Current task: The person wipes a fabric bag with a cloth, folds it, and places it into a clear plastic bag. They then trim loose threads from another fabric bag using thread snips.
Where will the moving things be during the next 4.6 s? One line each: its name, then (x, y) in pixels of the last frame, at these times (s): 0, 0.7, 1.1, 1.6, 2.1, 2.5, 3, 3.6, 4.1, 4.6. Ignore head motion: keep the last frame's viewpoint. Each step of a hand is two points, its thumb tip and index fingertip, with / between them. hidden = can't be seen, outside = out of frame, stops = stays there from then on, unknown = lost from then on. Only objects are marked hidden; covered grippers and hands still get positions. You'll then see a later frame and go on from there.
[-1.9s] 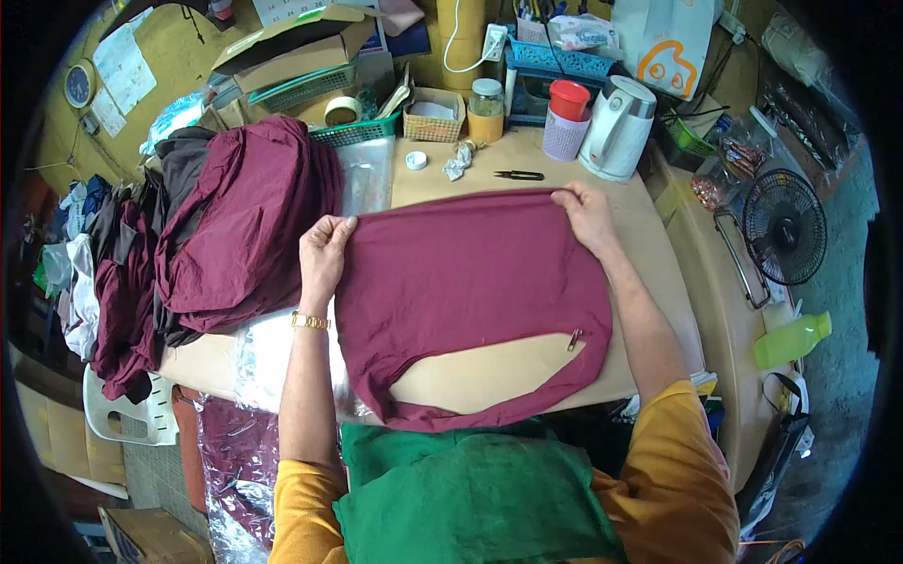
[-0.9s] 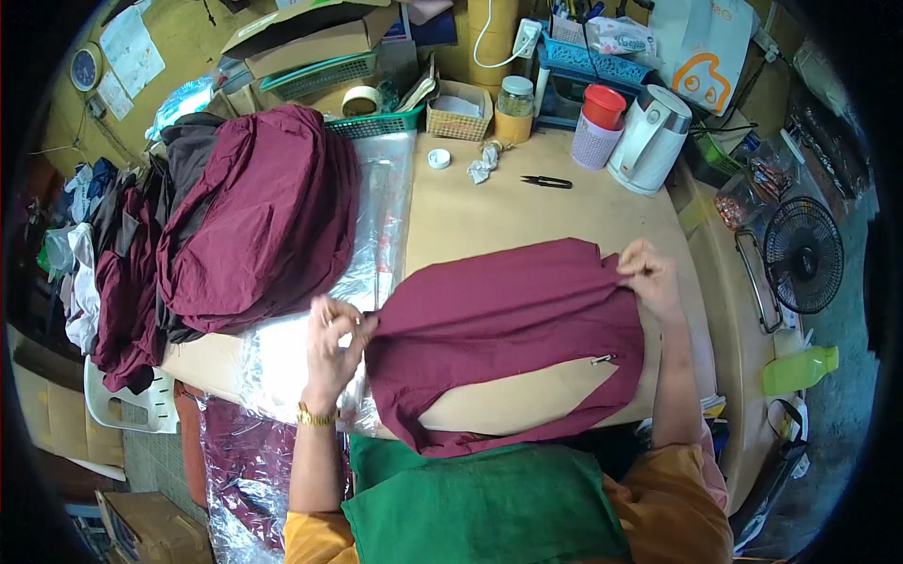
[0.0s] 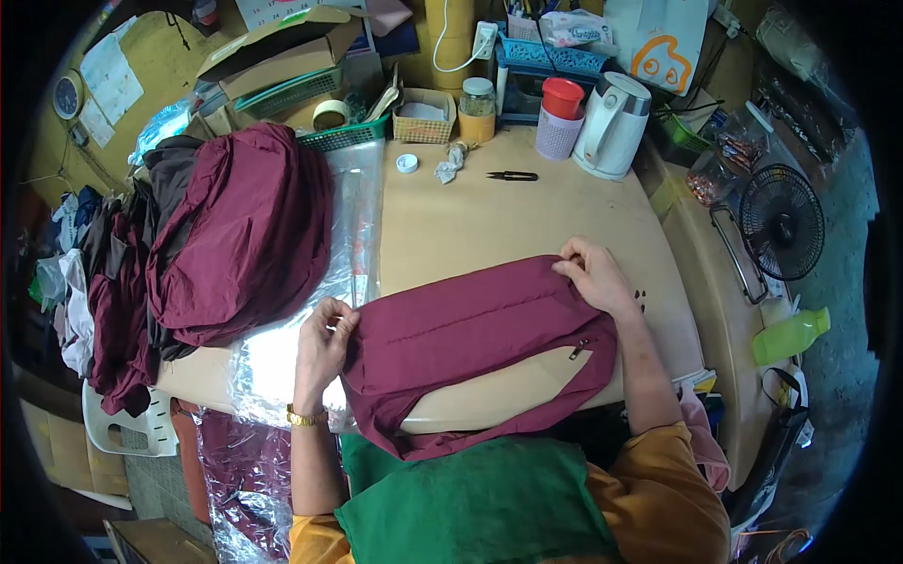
maroon fabric shoulder bag: (473, 327) (473, 327) (473, 327) (482, 305) (456, 261) (447, 265) (437, 270) (456, 268) (444, 191) (459, 287)
small white wiping cloth: (450, 168) (450, 168) (450, 168) (450, 168) (446, 168) (416, 157) (403, 145) (559, 164) (553, 172) (545, 182)
left hand: (356, 313)/(350, 321) (348, 311)/(343, 332) (335, 302)/(335, 327) (362, 263)/(365, 270) (465, 342)/(447, 290) unknown
right hand: (556, 266)/(561, 258) (569, 246)/(576, 258) (574, 243)/(576, 257) (580, 223)/(575, 217) (450, 167)/(446, 158) (425, 152)/(421, 149) (405, 137)/(407, 137) (559, 161)/(549, 157) (577, 135)/(580, 128) (584, 329)/(588, 313)

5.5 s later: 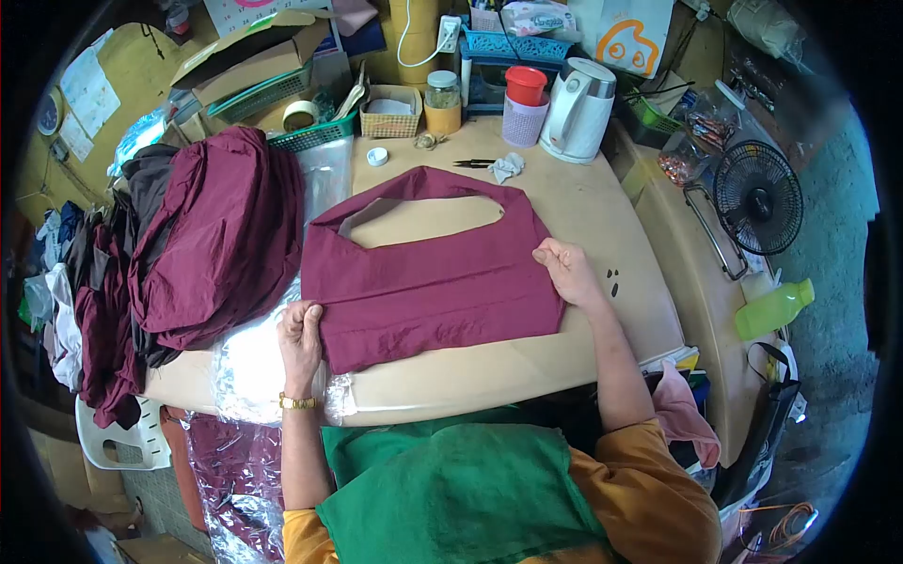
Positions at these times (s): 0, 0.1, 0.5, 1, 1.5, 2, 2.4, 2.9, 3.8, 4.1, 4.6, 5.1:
left hand: (315, 306)/(318, 312) (316, 310)/(318, 307) (327, 360)/(318, 350) (349, 359)/(355, 331) (544, 371)/(548, 324) (542, 374)/(545, 331) (541, 373)/(543, 330) (537, 373)/(541, 332) (544, 374)/(542, 328) (543, 379)/(542, 328) (554, 378)/(545, 333) (312, 370)/(296, 350)
right hand: (540, 252)/(538, 257) (533, 273)/(537, 271) (558, 314)/(562, 305) (553, 315)/(547, 307) (536, 294)/(546, 288) (540, 297)/(544, 284) (560, 299)/(551, 296) (578, 268)/(576, 260) (550, 317)/(543, 304) (553, 326)/(556, 317) (541, 272)/(535, 251) (495, 289)/(497, 249)

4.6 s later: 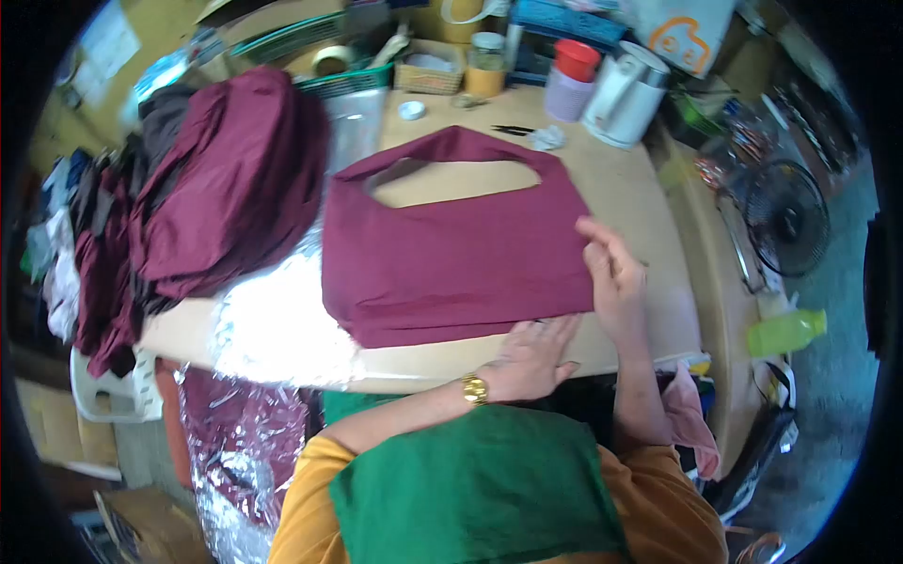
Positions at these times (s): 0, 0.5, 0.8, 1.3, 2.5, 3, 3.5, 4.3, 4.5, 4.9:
maroon fabric shoulder bag: (459, 264) (457, 265) (450, 271) (443, 279) (458, 275) (447, 304) (442, 300) stops
small white wiping cloth: (546, 138) (546, 138) (546, 138) (546, 138) (546, 138) (546, 138) (478, 233) (424, 252) (461, 254) (467, 245)
left hand: (576, 364)/(573, 315) (322, 329)/(306, 306) (352, 346)/(347, 347) (359, 339)/(354, 323) (361, 321)/(332, 277) (471, 313)/(452, 261) (490, 336)/(477, 280) (486, 338)/(472, 284) (489, 334)/(473, 284) (487, 333)/(453, 273)
right hand: (585, 251)/(581, 228) (526, 262)/(532, 221) (526, 270)/(536, 224) (396, 348)/(407, 348) (518, 293)/(537, 241) (561, 154)/(560, 145) (492, 225)/(489, 221) (441, 252)/(435, 251) (476, 256)/(473, 255) (476, 251)/(476, 243)

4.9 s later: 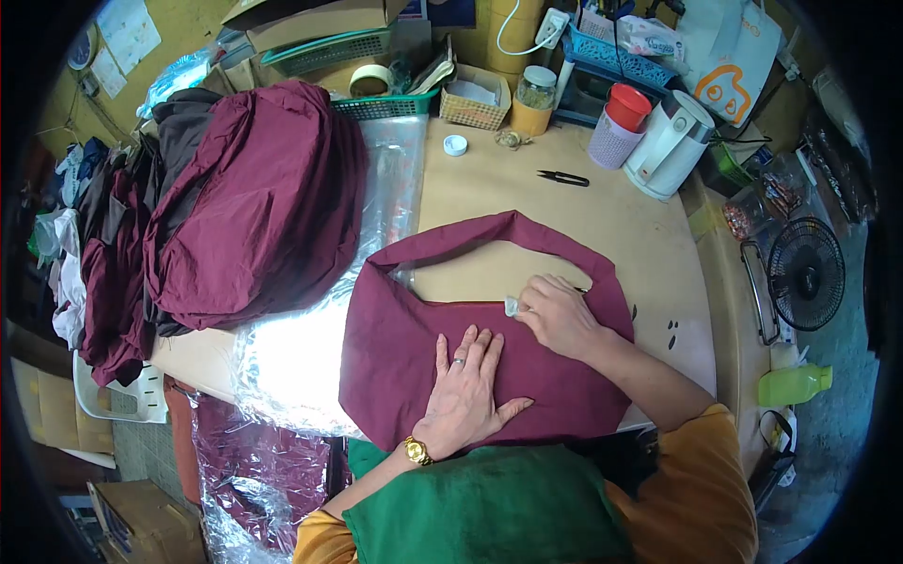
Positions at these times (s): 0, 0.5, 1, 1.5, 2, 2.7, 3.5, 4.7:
maroon fabric shoulder bag: (484, 367) (483, 363) (485, 358) (483, 362) hidden hidden (485, 369) (499, 391)
small white wiping cloth: (514, 306) (477, 309) (453, 142) (471, 138) (492, 306) (510, 309) (499, 307) (549, 303)
right hand: (523, 315)/(524, 307) (487, 322)/(478, 311) (454, 138)/(459, 137) (474, 119)/(478, 120) (501, 312)/(502, 310) (519, 321)/(516, 314) (505, 314)/(503, 314) (550, 308)/(541, 298)

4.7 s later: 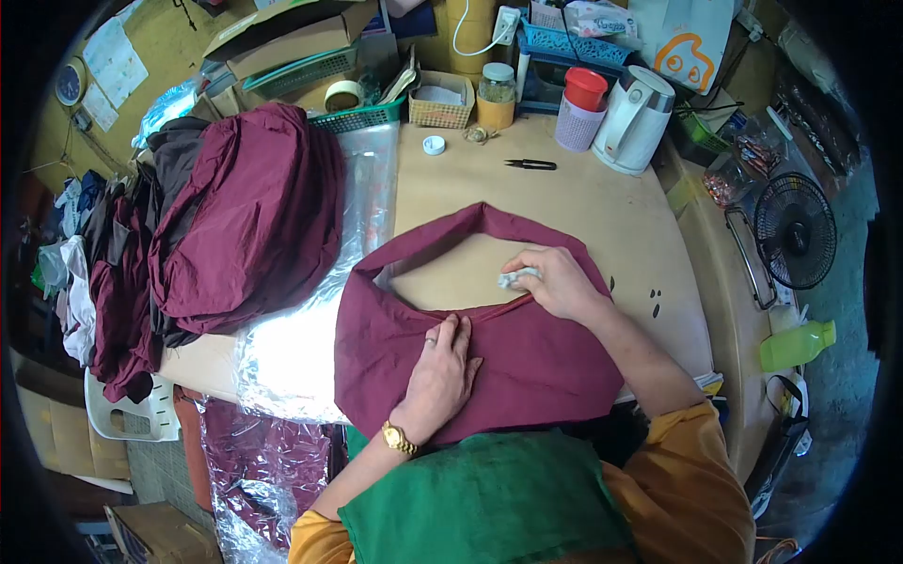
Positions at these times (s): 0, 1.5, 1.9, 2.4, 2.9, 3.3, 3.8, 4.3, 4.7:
small white wiping cloth: (516, 278) (467, 315) (471, 321) (501, 317) (475, 317) (519, 297) (486, 316) stops
right hand: (517, 282)/(507, 273) (479, 311)/(476, 317) (482, 311)/(480, 318) (509, 314)/(508, 319) (486, 310)/(485, 316) (514, 304)/(511, 300) (489, 317)/(487, 316) stops

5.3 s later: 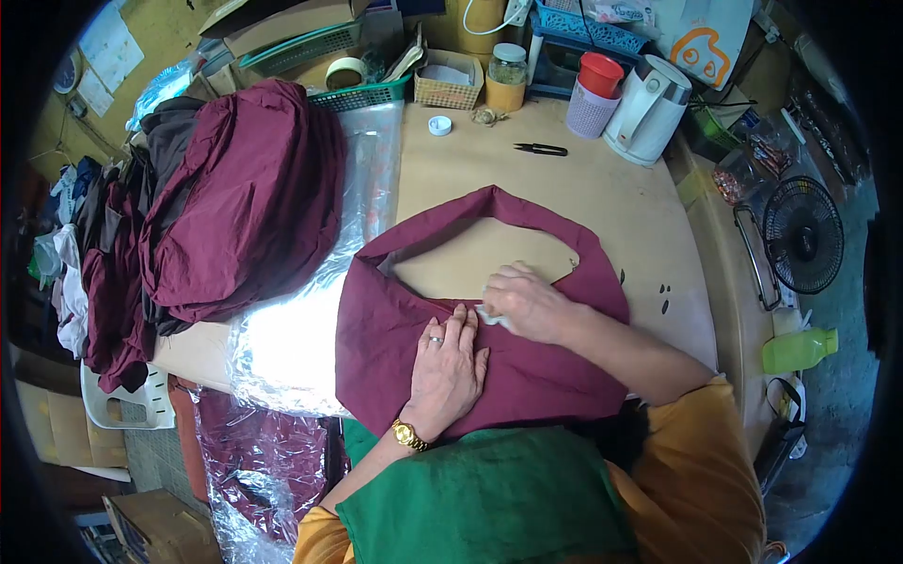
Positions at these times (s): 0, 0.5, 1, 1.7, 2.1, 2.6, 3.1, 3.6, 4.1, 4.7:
small white wiping cloth: (492, 316) (509, 306) (488, 321) (408, 300) (408, 283) (413, 300) (401, 288) (404, 298) (508, 278) (510, 314)
left hand: (485, 351)/(470, 311) (487, 351)/(476, 312) (406, 260)/(398, 257) (409, 323)/(397, 263) (403, 325)/(394, 266) (412, 315)/(384, 259) (405, 324)/(390, 261) (405, 322)/(387, 259) (474, 302)/(469, 269) (474, 349)/(476, 319)
right hand: (499, 311)/(498, 309) (509, 300)/(509, 298) (498, 320)/(495, 316) (413, 287)/(412, 286) (409, 272)/(413, 270) (417, 289)/(412, 287) (408, 282)/(408, 284) (416, 293)/(417, 295) (519, 265)/(515, 259) (519, 304)/(515, 310)

